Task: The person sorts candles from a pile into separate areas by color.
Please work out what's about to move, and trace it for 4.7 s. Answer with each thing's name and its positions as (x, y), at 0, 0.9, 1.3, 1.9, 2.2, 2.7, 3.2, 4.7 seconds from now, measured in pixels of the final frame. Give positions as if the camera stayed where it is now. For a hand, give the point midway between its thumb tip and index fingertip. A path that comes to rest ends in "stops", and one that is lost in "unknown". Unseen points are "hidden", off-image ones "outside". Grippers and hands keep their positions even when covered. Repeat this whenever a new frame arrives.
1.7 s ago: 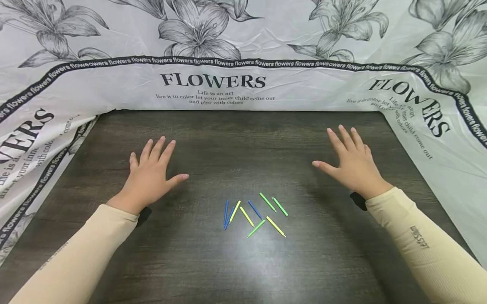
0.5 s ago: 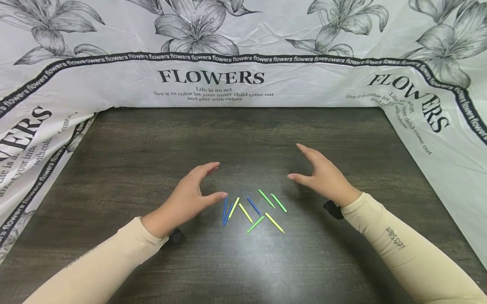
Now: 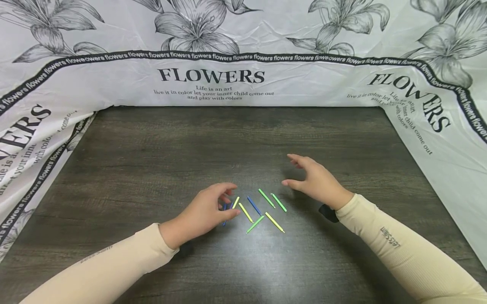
green candle: (279, 203) (279, 203) (279, 203) (279, 202) (279, 202) (280, 200) (281, 198) (263, 145)
left hand: (236, 201) (247, 228) stops
right hand: (285, 169) (279, 185) (277, 194) (277, 202) (276, 202) (276, 201) (277, 198) (259, 144)

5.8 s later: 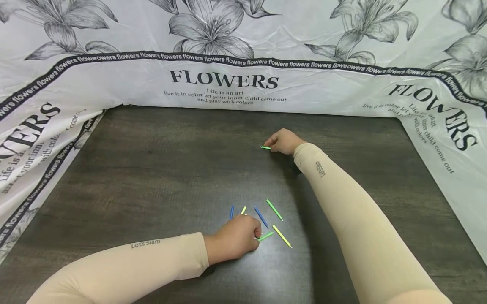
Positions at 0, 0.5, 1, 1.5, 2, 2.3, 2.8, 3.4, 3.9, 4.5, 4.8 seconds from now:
right hand: (266, 148) (266, 147) (267, 144) (268, 144) (270, 143) (271, 141) (275, 151) (274, 176) (275, 192) (274, 204) (273, 208)

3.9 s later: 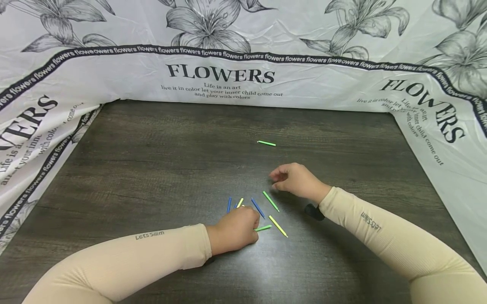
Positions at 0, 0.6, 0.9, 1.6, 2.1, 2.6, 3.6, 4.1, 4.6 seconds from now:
green candle: (260, 229) (260, 229) (260, 223) (248, 180) (250, 160) (255, 146) (260, 142) stops
left hand: (249, 234) (248, 234) (248, 229) (240, 186) (243, 165) (249, 150) (254, 142) stops
right hand: (271, 184) (270, 196) (269, 199) stops

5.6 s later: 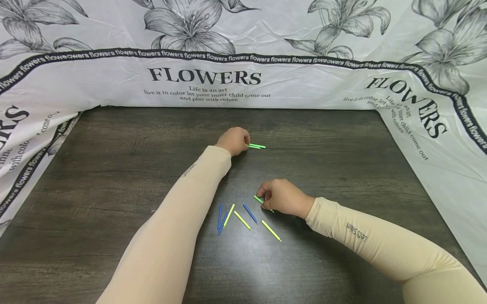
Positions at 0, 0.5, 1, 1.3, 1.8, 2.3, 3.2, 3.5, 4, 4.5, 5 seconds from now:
left hand: (245, 146) (242, 139) (232, 135) (227, 141) (219, 157) (219, 178) (218, 206) (218, 208) (218, 212) stops

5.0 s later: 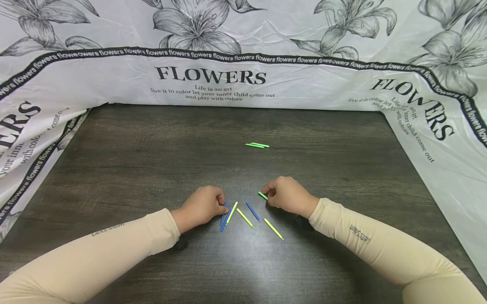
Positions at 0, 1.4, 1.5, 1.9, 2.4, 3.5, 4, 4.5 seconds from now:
green candle: (268, 199) (267, 158) (265, 156) (262, 149) (261, 148) stops
right hand: (264, 199) (262, 156) (261, 154) (257, 147) (256, 147) (256, 149) (257, 146) (258, 143)

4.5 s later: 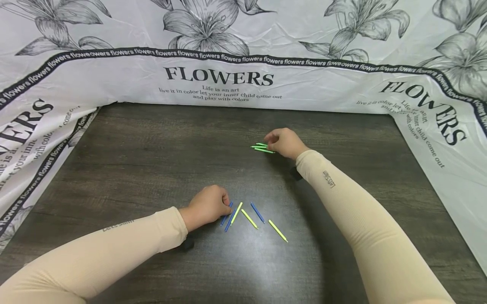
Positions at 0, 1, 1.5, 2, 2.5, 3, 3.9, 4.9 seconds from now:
blue candle: (226, 214) (226, 214) (226, 214) (226, 214) (226, 214) (227, 213) (228, 212) (221, 199)
left hand: (227, 212) (226, 213) (226, 213) (227, 213) (226, 214) (226, 213) (223, 213) (220, 197)
right hand: (264, 145) (265, 151) (264, 163) (262, 178) (258, 195) (256, 203) (254, 208) (253, 210)

